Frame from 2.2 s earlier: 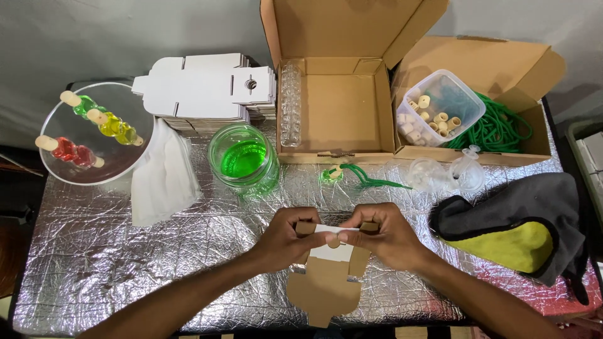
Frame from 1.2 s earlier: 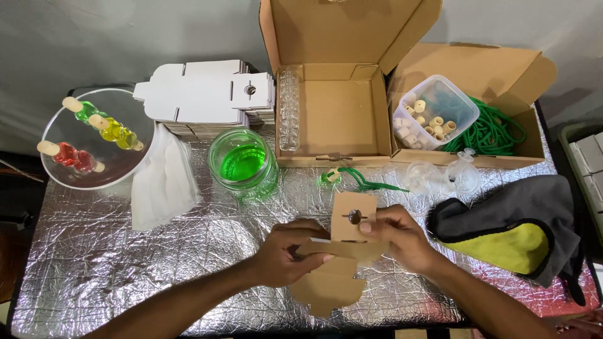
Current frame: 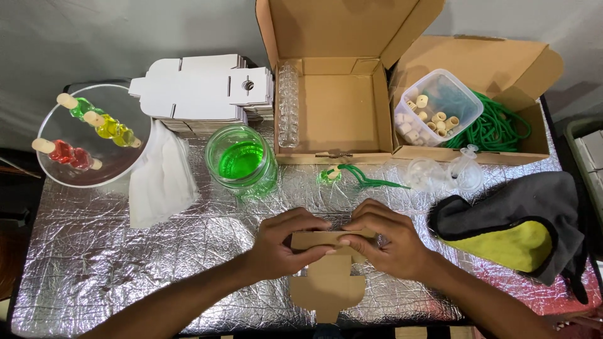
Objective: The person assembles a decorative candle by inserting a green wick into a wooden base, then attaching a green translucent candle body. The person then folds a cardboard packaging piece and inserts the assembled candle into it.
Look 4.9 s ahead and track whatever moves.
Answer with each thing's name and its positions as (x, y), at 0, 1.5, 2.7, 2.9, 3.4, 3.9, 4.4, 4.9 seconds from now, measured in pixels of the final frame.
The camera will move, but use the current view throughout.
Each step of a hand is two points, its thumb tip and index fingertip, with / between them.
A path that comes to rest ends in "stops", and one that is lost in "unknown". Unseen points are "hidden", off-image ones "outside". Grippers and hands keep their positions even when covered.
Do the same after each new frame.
die-cut cardboard box blank, brown and white: (329, 264) (325, 256) (329, 246) (330, 244) (328, 245) (331, 247) (335, 251) (331, 247)
left hand: (333, 251)/(328, 224) (321, 234)/(314, 223) (322, 235)/(318, 228) (318, 231)/(318, 226) (320, 229)/(319, 227) (320, 233)/(320, 226) (324, 242)/(326, 235) (322, 231)/(316, 225)
right hand: (341, 243)/(344, 231) (346, 235)/(346, 227) (357, 223)/(348, 217) (354, 227)/(344, 211) (354, 221)/(344, 218) (355, 224)/(345, 224) (356, 234)/(345, 224) (350, 229)/(349, 223)

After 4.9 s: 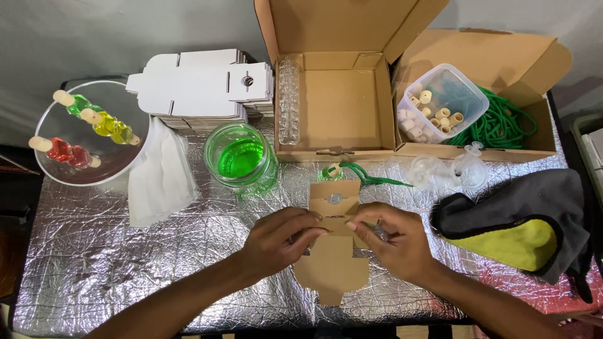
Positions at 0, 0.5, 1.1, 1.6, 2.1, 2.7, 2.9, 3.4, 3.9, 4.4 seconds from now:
die-cut cardboard box blank, brown and white: (332, 247) (333, 246) (331, 247) (326, 248) (320, 254) (321, 264) (318, 265) (320, 245) (326, 240) (326, 241)
left hand: (323, 230)/(317, 224) (323, 229)/(318, 227) (317, 222)/(315, 227) (317, 235)/(302, 197) (312, 228)/(316, 231) (325, 243)/(312, 241) (325, 244)/(291, 255) (307, 216)/(309, 206) (309, 214)/(306, 194) (303, 211)/(303, 221)
right hand: (352, 228)/(350, 223) (349, 230)/(367, 213) (346, 232)/(368, 217) (347, 230)/(344, 210) (336, 241)/(334, 223) (340, 237)/(342, 230) (340, 242)/(344, 236) (348, 221)/(349, 207) (353, 222)/(359, 196) (356, 217)/(359, 190)

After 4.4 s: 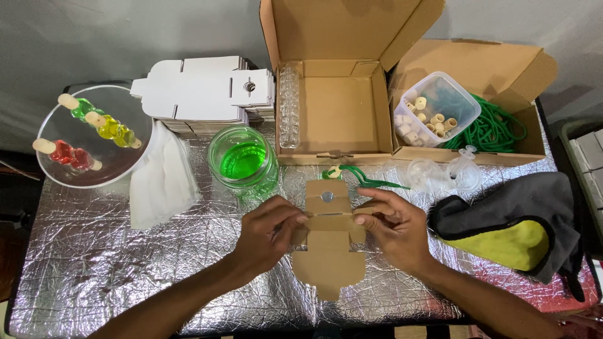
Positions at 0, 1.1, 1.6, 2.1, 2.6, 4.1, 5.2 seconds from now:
die-cut cardboard box blank, brown and white: (328, 241) (322, 253) (318, 261) (320, 268) (327, 253) (324, 255) (323, 272)
left hand: (305, 212)/(305, 222) (312, 228)/(312, 233) (317, 235)/(322, 233) (322, 243)/(322, 232) (307, 216)/(318, 211) (299, 220)/(309, 216) (317, 238)/(320, 235)
right hand: (356, 218)/(359, 192) (352, 227)/(351, 206) (352, 227)/(346, 231) (361, 238)/(359, 241) (352, 216)/(353, 218) (366, 204)/(354, 213) (355, 249)/(337, 246)

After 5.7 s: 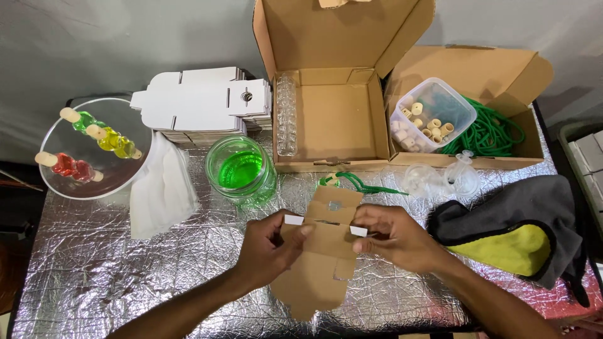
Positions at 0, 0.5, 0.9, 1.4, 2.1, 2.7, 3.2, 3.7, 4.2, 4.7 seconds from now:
die-cut cardboard box blank, brown and white: (320, 252) (320, 260) (329, 239) (331, 240) (330, 271) (328, 268) (340, 280) (335, 264) (342, 268) (341, 266)
left hand: (309, 230)/(296, 241) (292, 224)/(285, 258) (291, 223)/(282, 249) (307, 238)/(315, 243) (332, 258)/(331, 266) (322, 251)/(291, 273) (325, 276)/(332, 269) (328, 255)/(327, 259) (337, 264)/(333, 254) (328, 252)/(326, 244)
right hand: (351, 247)/(340, 226) (354, 236)/(357, 248) (357, 225)/(380, 243) (358, 233)/(361, 249) (330, 271)/(323, 255) (340, 245)/(339, 245) (371, 272)/(358, 278) (357, 247)/(343, 234) (350, 246)/(376, 264) (350, 246)/(341, 240)

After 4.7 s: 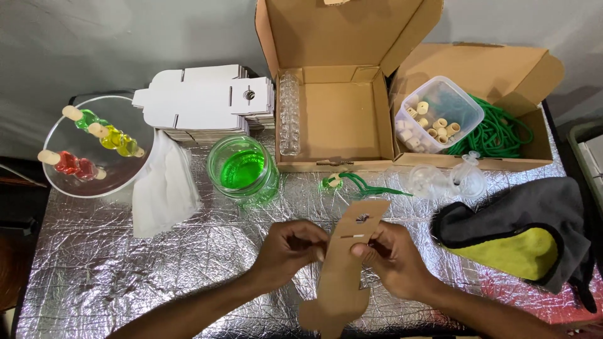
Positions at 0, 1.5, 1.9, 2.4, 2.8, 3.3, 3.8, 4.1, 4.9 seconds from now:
die-cut cardboard box blank, brown and white: (343, 268) (331, 244) (338, 247) (321, 255) (336, 279) (337, 257) (329, 240) (323, 222) (337, 299)
left hand: (329, 255)/(328, 246) (314, 228)/(314, 215) (307, 226)/(283, 248) (317, 235)/(315, 235) (337, 276)/(316, 282) (322, 256)/(330, 235) (298, 223)/(293, 243) (292, 211)/(294, 230) (324, 264)/(323, 235)
right hand: (352, 249)/(343, 242) (354, 231)/(342, 221) (358, 227)/(348, 215) (372, 231)/(333, 234) (337, 269)/(335, 270) (350, 241)/(344, 228) (385, 233)/(369, 229) (353, 235)/(339, 219) (384, 224)/(352, 263)

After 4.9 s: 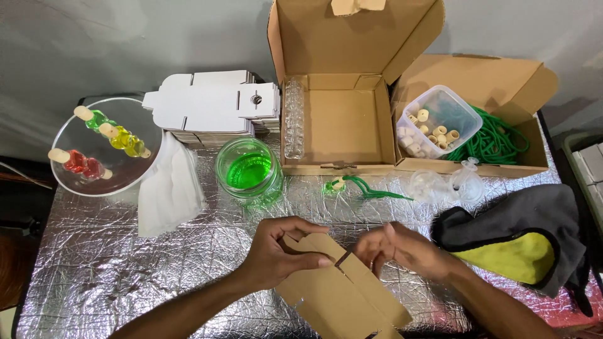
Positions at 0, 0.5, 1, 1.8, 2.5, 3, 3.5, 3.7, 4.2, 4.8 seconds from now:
die-cut cardboard box blank, brown and white: (341, 297) (341, 224) (339, 235) (335, 250) (342, 260) (341, 268) (339, 289) (339, 292) (339, 257) (326, 249)
left hand: (329, 263)/(328, 235) (323, 235)/(322, 241) (316, 228)/(315, 220) (300, 229)/(314, 224) (311, 244)/(329, 240) (330, 255)/(330, 261) (330, 271)/(322, 286) (326, 283)/(334, 281) (303, 219)/(322, 212) (317, 243)/(314, 230)
right hand: (388, 225)/(356, 263) (364, 223)/(354, 217) (359, 224)/(347, 215) (372, 229)/(351, 223) (352, 251)/(350, 255) (348, 256)/(353, 265) (352, 275)/(341, 284) (349, 279)/(358, 290) (362, 240)/(346, 233) (362, 225)/(341, 221)

